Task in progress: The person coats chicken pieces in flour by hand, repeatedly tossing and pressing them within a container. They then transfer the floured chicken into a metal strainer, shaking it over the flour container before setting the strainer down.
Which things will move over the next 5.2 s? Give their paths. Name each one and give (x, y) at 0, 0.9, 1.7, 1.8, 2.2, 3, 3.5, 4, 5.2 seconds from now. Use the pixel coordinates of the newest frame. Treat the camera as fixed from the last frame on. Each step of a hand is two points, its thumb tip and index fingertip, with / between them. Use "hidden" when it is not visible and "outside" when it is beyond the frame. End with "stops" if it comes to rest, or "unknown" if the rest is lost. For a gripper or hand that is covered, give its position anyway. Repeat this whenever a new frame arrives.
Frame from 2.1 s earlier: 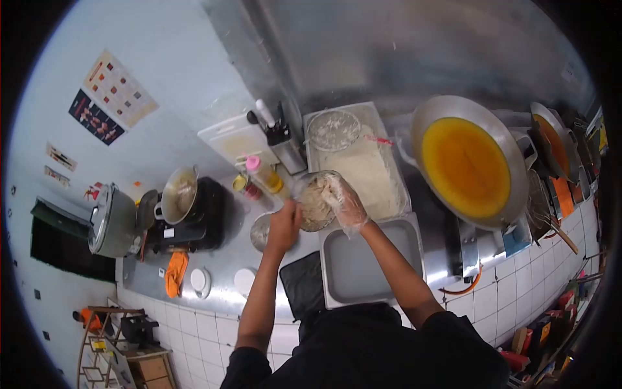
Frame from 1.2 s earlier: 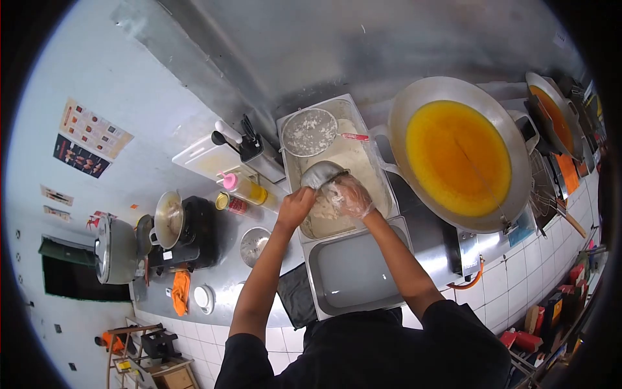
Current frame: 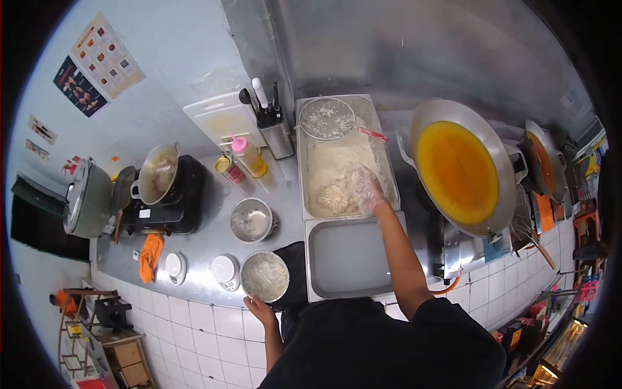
batch of battered chicken pieces: (335, 196) (335, 196) (335, 196) (335, 196) (335, 196) (338, 203) (345, 206) (344, 194) (348, 186)
left hand: (251, 294)/(255, 297) (355, 212)/(346, 211) (347, 228)/(343, 229) (336, 238)/(332, 240) (335, 256)/(331, 252) (333, 254)/(329, 247) (334, 254)/(331, 248) (334, 255)/(330, 249) (332, 254)/(329, 253)
right hand: (359, 169)/(352, 165) (377, 171)/(360, 160) (354, 158)/(349, 157) (358, 167)/(355, 162) (330, 172)/(326, 163) (329, 201)/(335, 197) (331, 190)/(335, 186) (330, 216)/(333, 209) (358, 181)/(348, 168)

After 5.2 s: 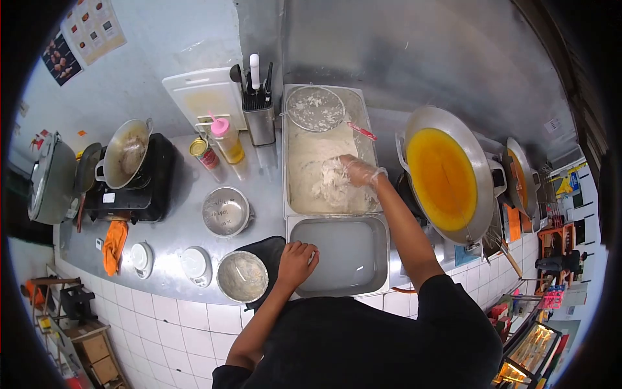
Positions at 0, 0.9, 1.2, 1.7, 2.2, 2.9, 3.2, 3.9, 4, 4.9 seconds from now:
batch of battered chicken pieces: (332, 182) (329, 190) (327, 173) (331, 153) (325, 173) (324, 172) (324, 172) (314, 180) (316, 171) (329, 174)
left hand: (316, 254)/(314, 253) (318, 254)/(314, 254) (319, 254)/(315, 254) (318, 254)/(314, 254) (333, 223)/(318, 214) (346, 200)/(340, 202) (326, 252)/(320, 255) (320, 269)/(316, 268) stops
right hand: (346, 179)/(337, 164) (334, 203)/(333, 182) (337, 175)/(338, 163) (353, 152)/(352, 144) (339, 158)/(326, 158) (349, 143)/(340, 145) (343, 195)/(345, 196) (310, 195)/(306, 192) (314, 183)/(310, 175) (339, 203)/(338, 195)

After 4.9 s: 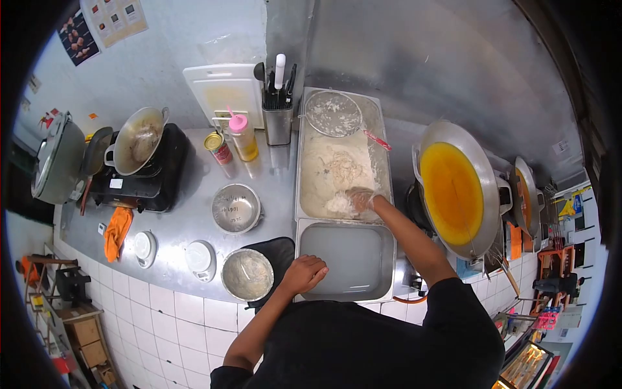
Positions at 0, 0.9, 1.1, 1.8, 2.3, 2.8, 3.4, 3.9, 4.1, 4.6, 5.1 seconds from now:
batch of battered chicken pieces: (342, 180) (333, 173) (336, 176) (340, 170) (336, 177) (336, 175) (339, 172) (337, 180) (330, 179) (343, 148) (340, 186)
right hand: (350, 209)/(349, 201) (331, 200)/(329, 194) (350, 214)/(347, 204) (324, 198)/(318, 192) (337, 179)/(335, 167) (322, 215)/(319, 213) (321, 165)/(321, 157) (327, 208)/(323, 196) (331, 181)/(329, 169) (337, 128)/(339, 114) (347, 164)/(347, 154)

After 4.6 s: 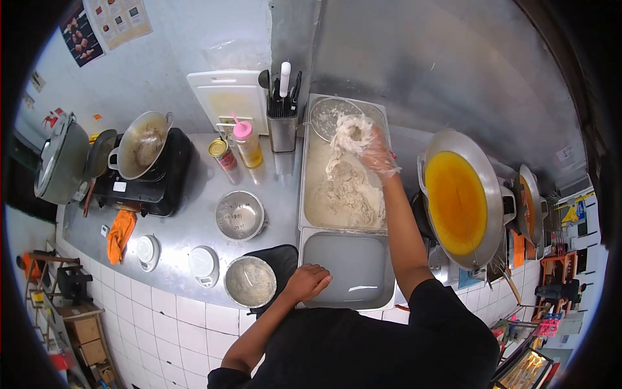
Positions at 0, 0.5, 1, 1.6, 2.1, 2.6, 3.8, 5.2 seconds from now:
batch of battered chicken pieces: (348, 159) (344, 195) (341, 186) (346, 192) (344, 191) (339, 179) (331, 196) (332, 189)
right hand: (342, 138)/(344, 124) (352, 172)/(352, 162) (319, 218)/(315, 210) (363, 201)/(363, 192) (350, 202)/(348, 191) (334, 212)/(334, 204) (346, 223)/(344, 214) (327, 228)/(331, 223)

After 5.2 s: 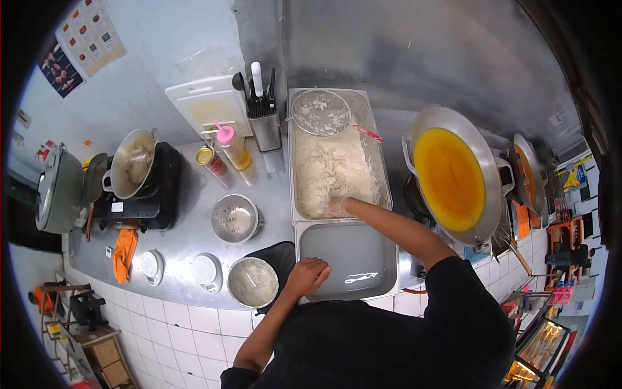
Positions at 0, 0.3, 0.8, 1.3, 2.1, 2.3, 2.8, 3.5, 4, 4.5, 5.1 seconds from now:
batch of battered chicken pieces: (324, 181) (321, 181) (316, 177) (335, 192) (333, 184) (331, 179) (329, 190) (339, 167) (329, 177) (330, 177) (326, 174)
right hand: (323, 220)/(327, 214) (307, 203)/(308, 207) (316, 168)/(314, 161) (344, 198)/(341, 193) (348, 167)/(345, 162) (335, 179)/(335, 177) (346, 194)/(342, 190) (355, 141)/(349, 126) (336, 208)/(333, 200) (331, 154)/(329, 146) (312, 215)/(308, 211)

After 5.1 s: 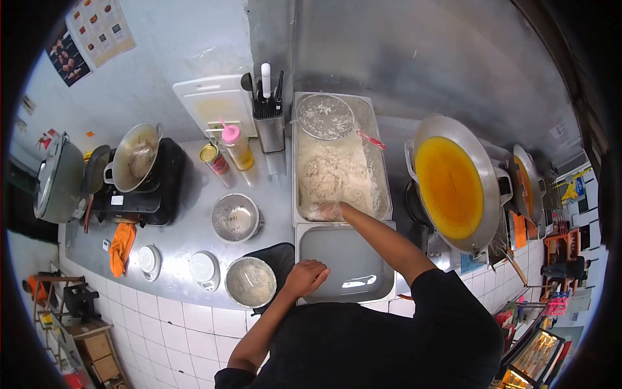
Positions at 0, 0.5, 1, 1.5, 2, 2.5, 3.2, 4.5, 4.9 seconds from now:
batch of battered chicken pieces: (328, 178) (323, 181) (330, 185) (328, 190) (326, 186) (322, 188) (329, 195) (325, 188) (323, 184)
right hand: (312, 217)/(308, 214) (320, 178)/(318, 174) (322, 208)/(321, 203) (334, 180)/(332, 175) (327, 182)/(324, 175) (329, 194)/(323, 191) (333, 203)/(327, 199) (339, 218)/(338, 216) (311, 213)/(310, 213)

